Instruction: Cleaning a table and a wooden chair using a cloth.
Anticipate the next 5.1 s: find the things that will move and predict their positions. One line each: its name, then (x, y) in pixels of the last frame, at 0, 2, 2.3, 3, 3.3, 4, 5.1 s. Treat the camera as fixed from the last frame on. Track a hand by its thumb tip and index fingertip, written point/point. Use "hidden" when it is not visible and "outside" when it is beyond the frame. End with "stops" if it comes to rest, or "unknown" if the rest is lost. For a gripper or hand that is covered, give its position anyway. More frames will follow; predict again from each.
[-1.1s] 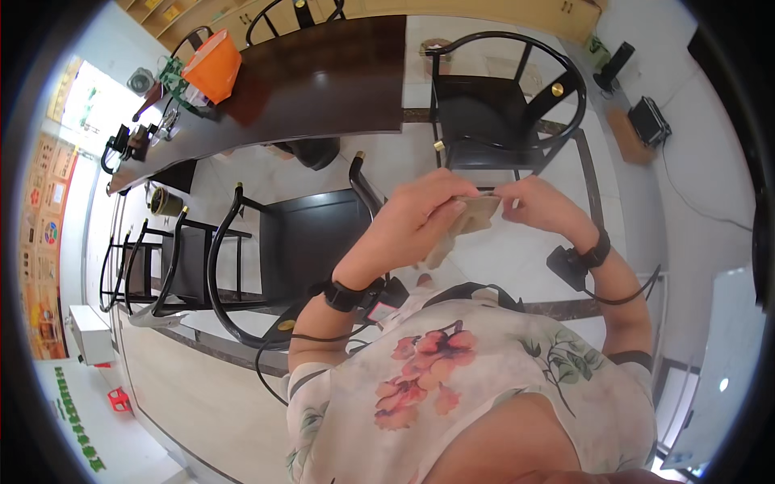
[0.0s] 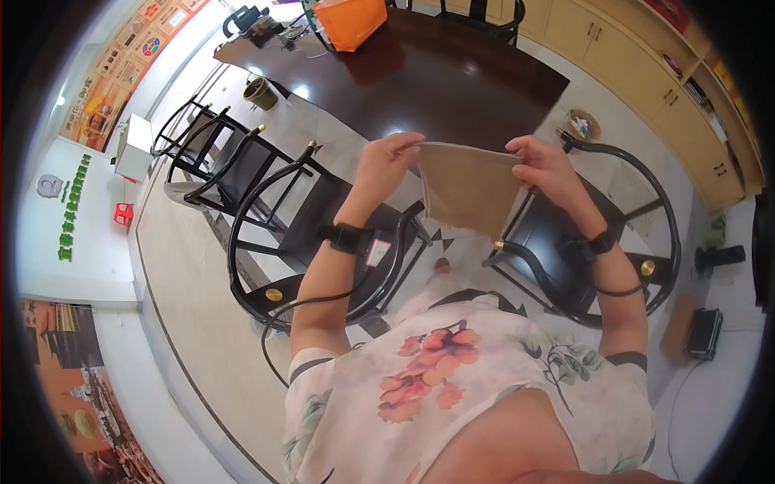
tan cleaning cloth: (467, 189) (442, 150) (424, 161) (457, 125) (460, 122) (518, 67) (528, 87)
left hand: (415, 149)/(419, 138) (400, 237)/(401, 237) (392, 240)/(393, 239) (372, 156)/(354, 153) (368, 161)/(348, 157) (379, 170)/(357, 163) (385, 171)/(363, 162)
right hand: (516, 171)/(509, 152) (413, 160)/(430, 136) (410, 188)/(403, 164) (446, 135)/(449, 121) (468, 136)/(460, 130) (503, 59)/(511, 56) (516, 89)/(519, 78)

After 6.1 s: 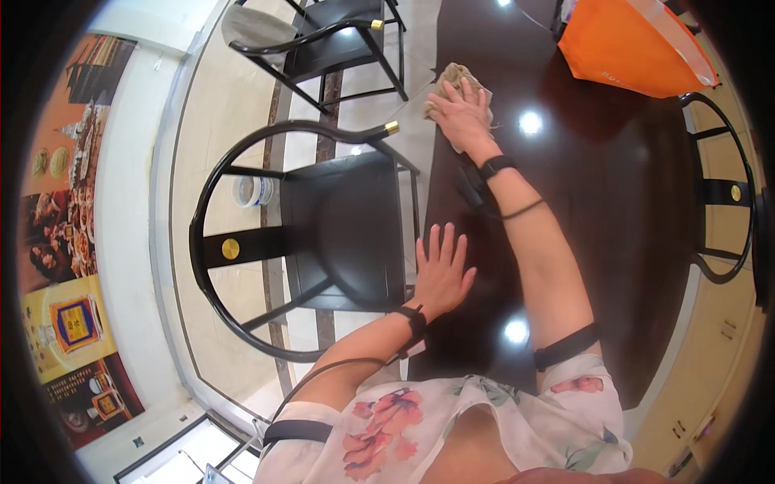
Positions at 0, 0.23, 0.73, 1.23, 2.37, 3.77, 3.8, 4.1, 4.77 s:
tan cleaning cloth: (459, 96) (460, 120) (468, 293) (434, 378) (588, 388) (400, 431) (401, 433) (384, 454) (405, 463)
left hand: (471, 272)/(461, 237) (481, 263)/(474, 233) (352, 308)/(357, 300) (376, 327)/(381, 321) (490, 315)/(499, 284) (404, 438)/(412, 424) (401, 440)/(411, 427) (402, 454)/(405, 441) (377, 386)/(375, 374)
right hand: (439, 112)/(437, 97) (437, 148)/(437, 137) (437, 316)/(446, 305) (424, 408)/(424, 404) (592, 383)/(602, 384) (416, 454)/(426, 431) (411, 454)/(421, 430) (391, 470)/(402, 457) (385, 458)/(396, 459)

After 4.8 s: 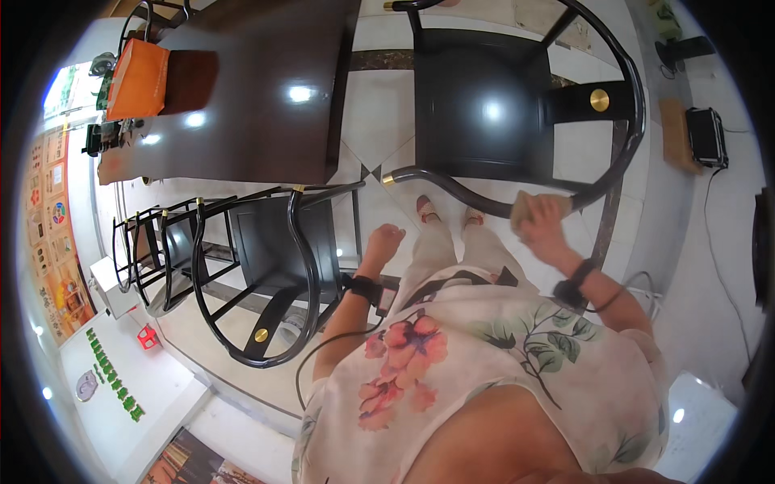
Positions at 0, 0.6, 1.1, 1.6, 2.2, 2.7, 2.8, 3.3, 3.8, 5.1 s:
tan cleaning cloth: (536, 211) (426, 147) (448, 135) (424, 81) (552, 64) (440, 77) (431, 32) (408, 12) (574, 16) (581, 111)
left hand: (406, 230)/(400, 231) (397, 195)/(391, 194) (407, 177)/(409, 182) (403, 191)/(406, 191) (397, 192)/(400, 197) (397, 189)/(400, 192) (395, 191)/(399, 194) (393, 192)/(396, 195) (391, 189)/(395, 194) (394, 186)/(397, 188)
right hand: (527, 237)/(527, 222) (434, 149)/(429, 136) (452, 148)/(447, 127) (440, 96)/(428, 83) (545, 73)/(550, 62) (448, 81)/(441, 72) (442, 44)/(437, 32) (427, 13)/(423, 9) (584, 25)/(593, 21) (582, 126)/(582, 110)

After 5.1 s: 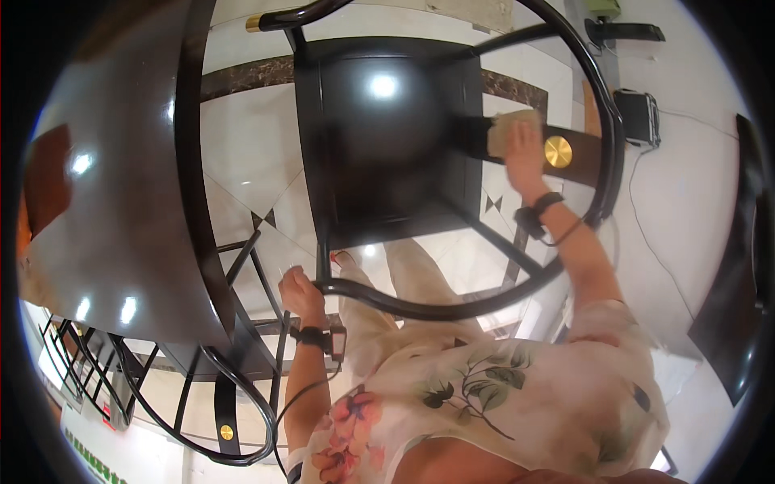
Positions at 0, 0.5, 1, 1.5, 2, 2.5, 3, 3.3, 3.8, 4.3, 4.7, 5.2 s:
tan cleaning cloth: (511, 133) (542, 56) (431, 54) (363, 207) (498, 176) (346, 257) (484, 280) (573, 265) (437, 236) (491, 241) (585, 151) (523, 177)
left hand: (297, 271)/(300, 267) (296, 286)/(300, 283) (297, 287)/(301, 281) (304, 278)/(306, 272) (306, 274)/(307, 267) (306, 264)/(308, 259) (299, 244)/(299, 245) (349, 248)/(338, 239) (551, 206)/(525, 176) (534, 210)/(510, 207) (530, 226)/(516, 204) (524, 257)/(508, 236)
right hand: (511, 152)/(513, 132) (534, 50)/(545, 47) (452, 58)/(435, 41) (376, 220)/(360, 214) (500, 192)/(504, 185) (359, 265)/(333, 258) (488, 299)/(479, 287) (569, 274)/(573, 260) (437, 246)/(434, 234) (500, 246)/(489, 227) (579, 175)/(583, 146) (523, 197)/(509, 181)

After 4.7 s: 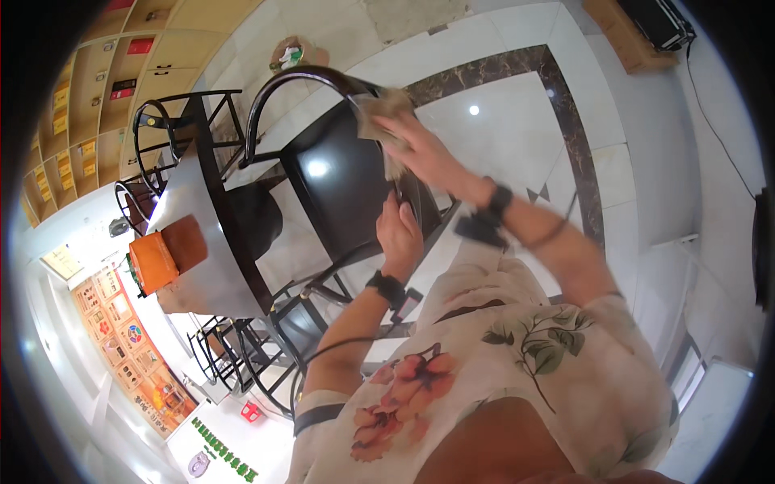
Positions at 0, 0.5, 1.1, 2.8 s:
tan cleaning cloth: (384, 119) (424, 162) (392, 113) outside
left hand: (404, 210)/(393, 195) (422, 240)/(407, 225) (438, 259)/(428, 250) unknown
right hand: (389, 144)/(384, 114) (417, 182)/(410, 173) (386, 114)/(387, 117) outside

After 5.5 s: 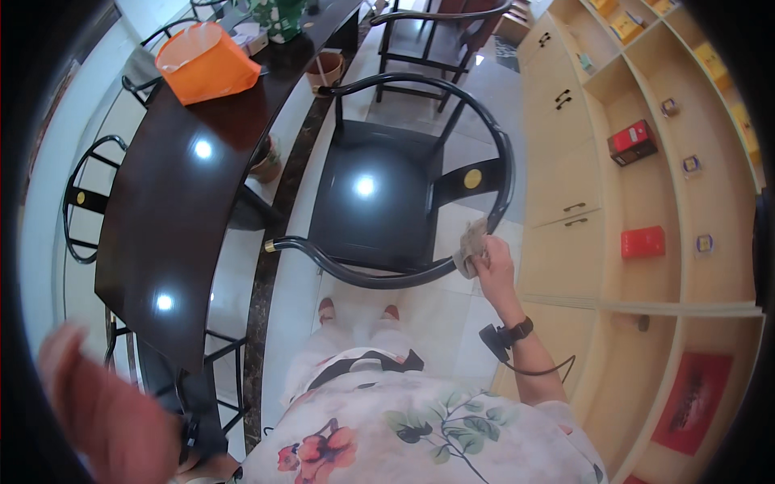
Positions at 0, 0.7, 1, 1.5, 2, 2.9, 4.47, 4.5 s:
tan cleaning cloth: (471, 247) (303, 248) (363, 282) (510, 205) (478, 118) (360, 136) (345, 150) (344, 144)
right hand: (473, 259)/(477, 244) (287, 259)/(283, 244) (362, 295)/(354, 273) (514, 214)/(504, 205) (486, 121)/(485, 111) (364, 138)/(366, 125) (349, 169)/(342, 161) (349, 152)/(344, 143)

